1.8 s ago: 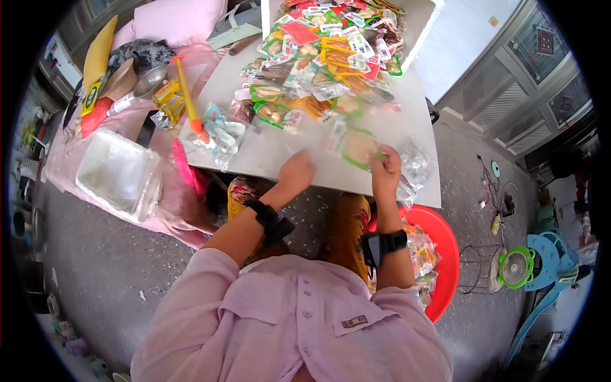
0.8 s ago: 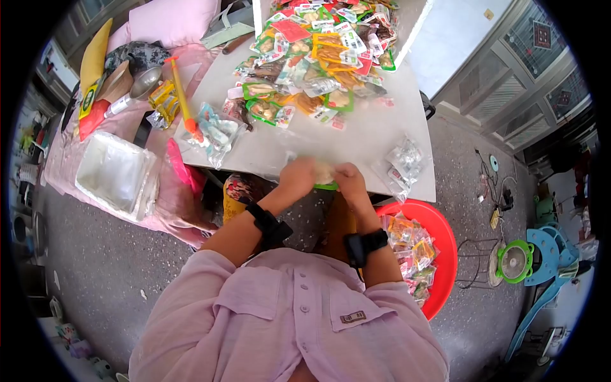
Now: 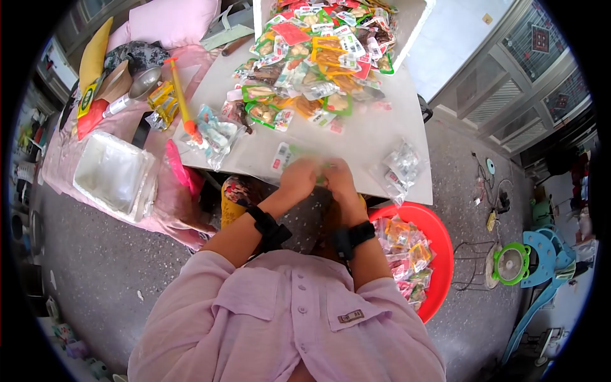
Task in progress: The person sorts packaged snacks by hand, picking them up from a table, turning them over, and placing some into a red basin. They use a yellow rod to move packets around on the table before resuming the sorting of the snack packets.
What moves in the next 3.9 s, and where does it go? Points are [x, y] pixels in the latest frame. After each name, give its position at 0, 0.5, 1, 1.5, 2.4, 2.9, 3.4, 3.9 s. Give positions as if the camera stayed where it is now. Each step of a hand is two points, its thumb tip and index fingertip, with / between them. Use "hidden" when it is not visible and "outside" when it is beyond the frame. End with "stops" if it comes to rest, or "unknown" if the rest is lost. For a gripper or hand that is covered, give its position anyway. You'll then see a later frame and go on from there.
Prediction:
green snack packet: [335, 105] [335, 105] [335, 105] [336, 108] [336, 186] [337, 194] [357, 183] [337, 183]
left hand: [312, 171]/[312, 169] [314, 171]/[314, 168] [308, 175]/[309, 171] [309, 183]/[308, 178] [313, 183]/[313, 164] [320, 191]/[320, 182] [315, 185]/[309, 176] [310, 175]/[304, 176]
right hand: [324, 167]/[322, 164] [325, 156]/[324, 154] [346, 133]/[352, 130] [346, 112]/[348, 112] [359, 190]/[357, 184] [373, 200]/[356, 193] [370, 195]/[371, 190] [349, 190]/[348, 184]

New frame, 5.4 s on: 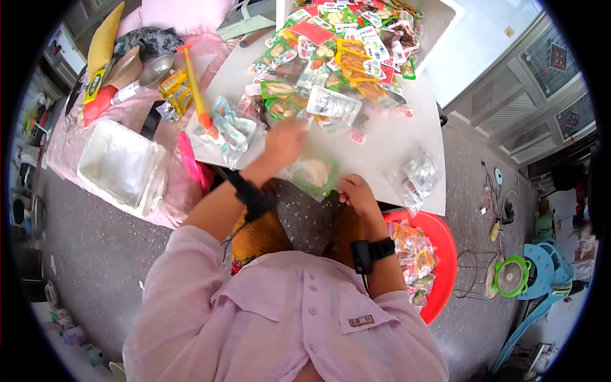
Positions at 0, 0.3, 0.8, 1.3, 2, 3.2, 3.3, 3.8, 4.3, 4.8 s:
green snack packet: [312, 174] [312, 174] [312, 174] [312, 174] [312, 174] [312, 160] [313, 160] [312, 158] [308, 154] hidden
green snack packet: [276, 90] [279, 87] [287, 89] [330, 157] [350, 171] [356, 199] [353, 197] [346, 196] [328, 178] [309, 161]
left hand: [304, 135]/[302, 129] [277, 102]/[273, 95] [266, 81]/[262, 79] [317, 170]/[318, 168] [344, 190]/[349, 185] [321, 195]/[323, 176] [319, 191]/[320, 178] [313, 181]/[312, 181] [318, 185]/[321, 178] [319, 192]/[320, 186]
right hand: [340, 183]/[339, 186] [344, 182]/[342, 183] [347, 184]/[345, 182] [346, 186]/[341, 180] [355, 199]/[352, 192] [374, 204]/[374, 198] [371, 202]/[371, 196] [365, 199]/[364, 193] [340, 183]/[339, 178] [326, 189]/[323, 192]

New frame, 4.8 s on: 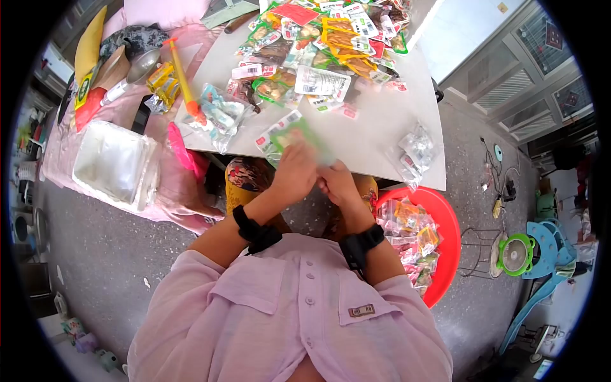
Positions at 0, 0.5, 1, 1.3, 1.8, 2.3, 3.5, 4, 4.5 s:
green snack packet: [299, 138] [295, 141] [297, 139] [319, 128] [335, 156] [404, 210] hidden hidden hidden
clear plastic bag: [297, 141] [295, 144] [302, 149] [324, 137] [365, 176] [457, 246] [405, 234] hidden hidden
clear bag with a silver-white snack packet: [415, 152] [415, 152] [415, 152] [415, 152] [415, 152] [415, 152] [415, 152] [415, 152] [418, 139]
left hand: [311, 170]/[312, 164] [298, 188]/[308, 171] [292, 174]/[306, 162] [295, 130]/[296, 121] [320, 127]/[323, 126] [348, 180]/[350, 180] [283, 189]/[282, 187] [305, 124]/[306, 118] [317, 96]/[322, 78]
right hand: [319, 166]/[316, 170] [338, 169]/[336, 168] [340, 164]/[338, 160] [354, 134]/[353, 132] [381, 153]/[380, 136] [436, 209]/[436, 206] [396, 213]/[396, 214] [368, 148]/[371, 141] [397, 153]/[416, 146]

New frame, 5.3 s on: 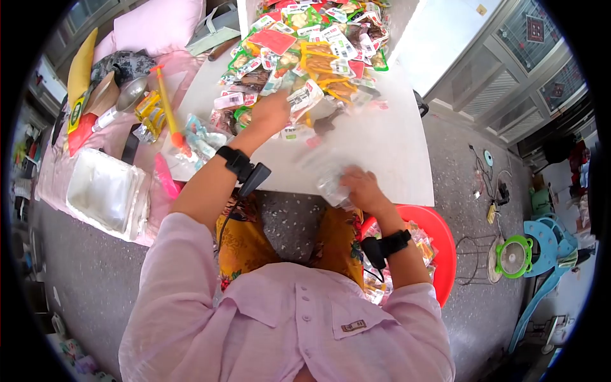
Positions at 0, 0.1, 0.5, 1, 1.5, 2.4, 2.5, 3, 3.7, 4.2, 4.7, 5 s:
clear bag with a silver-white snack packet: [333, 181] [306, 175] [303, 181] [303, 181] [287, 167] [290, 172] [290, 172] [290, 172] [290, 169] [291, 173] stops
white and pink snack packet: [302, 101] [298, 108] [303, 137] [332, 205] [361, 195] [356, 222] [356, 222] [354, 227] [366, 205] [353, 198] [347, 194] [347, 198]
left hand: [286, 103]/[283, 99] [279, 107]/[279, 105] [281, 133]/[285, 132] [321, 192]/[320, 193] [313, 197]/[304, 178] [331, 215]/[334, 208] [332, 216]/[334, 210] [335, 214]/[338, 206] [322, 197]/[322, 186] [323, 194]/[320, 193] [321, 196]/[319, 196] [319, 198]/[319, 197]
right hand: [354, 191]/[343, 184] [337, 186]/[325, 180] [349, 147]/[349, 138] [352, 201]/[348, 193] [381, 202]/[379, 200] [369, 233]/[373, 220] [376, 236]/[377, 220] [377, 229]/[371, 220] [382, 216]/[382, 206] [369, 207]/[368, 198] [364, 201]/[362, 195] [363, 204]/[362, 198]

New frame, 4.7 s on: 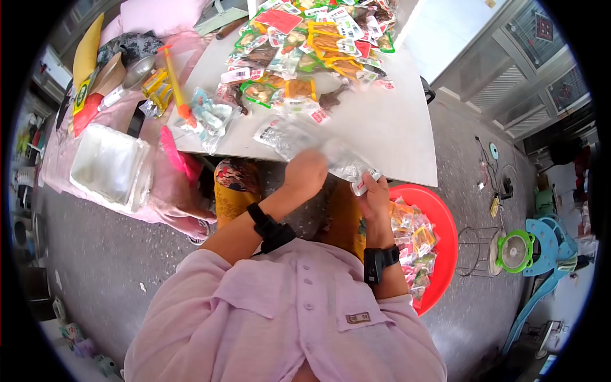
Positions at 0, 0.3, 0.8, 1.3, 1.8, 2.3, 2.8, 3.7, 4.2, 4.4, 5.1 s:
clear bag with a silver-white snack packet: [290, 139] [292, 140] [294, 140] [298, 143] [299, 146] [299, 146] [299, 146] [301, 142] [321, 125] [314, 143] [406, 192]
white and pink snack packet: [349, 165] [350, 169] [348, 169] [320, 158] [312, 153] [305, 151] [306, 151] [306, 145] [312, 149] [315, 151] [405, 198]
left hand: [323, 164]/[321, 164] [322, 166]/[321, 165] [325, 174]/[323, 173] [328, 178]/[324, 178] [325, 181]/[323, 181] [327, 186]/[323, 185] [322, 187]/[324, 184] [316, 191]/[323, 175] [314, 115]/[318, 113] [312, 108]/[318, 111] [319, 157]/[325, 155]
right hand: [366, 172]/[365, 167] [366, 176]/[364, 169] [362, 175]/[360, 167] [342, 164]/[340, 163] [338, 164]/[337, 166] [327, 166]/[327, 168] [329, 163]/[329, 165] [334, 161]/[333, 156] [380, 147]/[381, 142] [381, 142]/[387, 129] [435, 195]/[433, 197]

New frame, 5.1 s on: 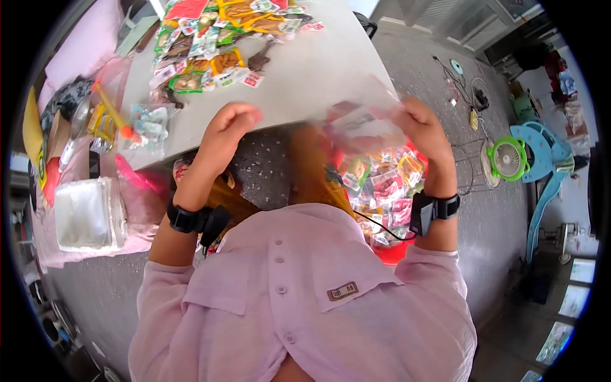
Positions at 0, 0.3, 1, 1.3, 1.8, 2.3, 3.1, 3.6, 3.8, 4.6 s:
clear bag with a silver-white snack packet: [363, 121] [413, 159] [420, 217] [411, 227] [394, 233] hidden hidden hidden hidden hidden
white and pink snack packet: [361, 126] [414, 163] [419, 217] [410, 228] hidden hidden hidden hidden hidden hidden
empty clear plastic bag: hidden hidden hidden hidden hidden [80, 214] [77, 206] [168, 118] [200, 110] [218, 97]
left hand: [249, 116]/[256, 113] [234, 158]/[235, 157] [242, 177]/[243, 176] [245, 180]/[245, 177] [237, 177]/[237, 175] [99, 205]/[89, 203] [89, 201]/[92, 202] [209, 129]/[208, 127] [231, 126]/[230, 125] [230, 117]/[228, 117]
right hand: [393, 113]/[392, 116] [430, 156]/[430, 162] [433, 220]/[432, 223] [417, 229]/[417, 230] [421, 227]/[423, 227] [345, 131]/[345, 129] [303, 133]/[302, 129] [255, 113]/[255, 107] [233, 109]/[235, 107] [240, 105]/[240, 107]

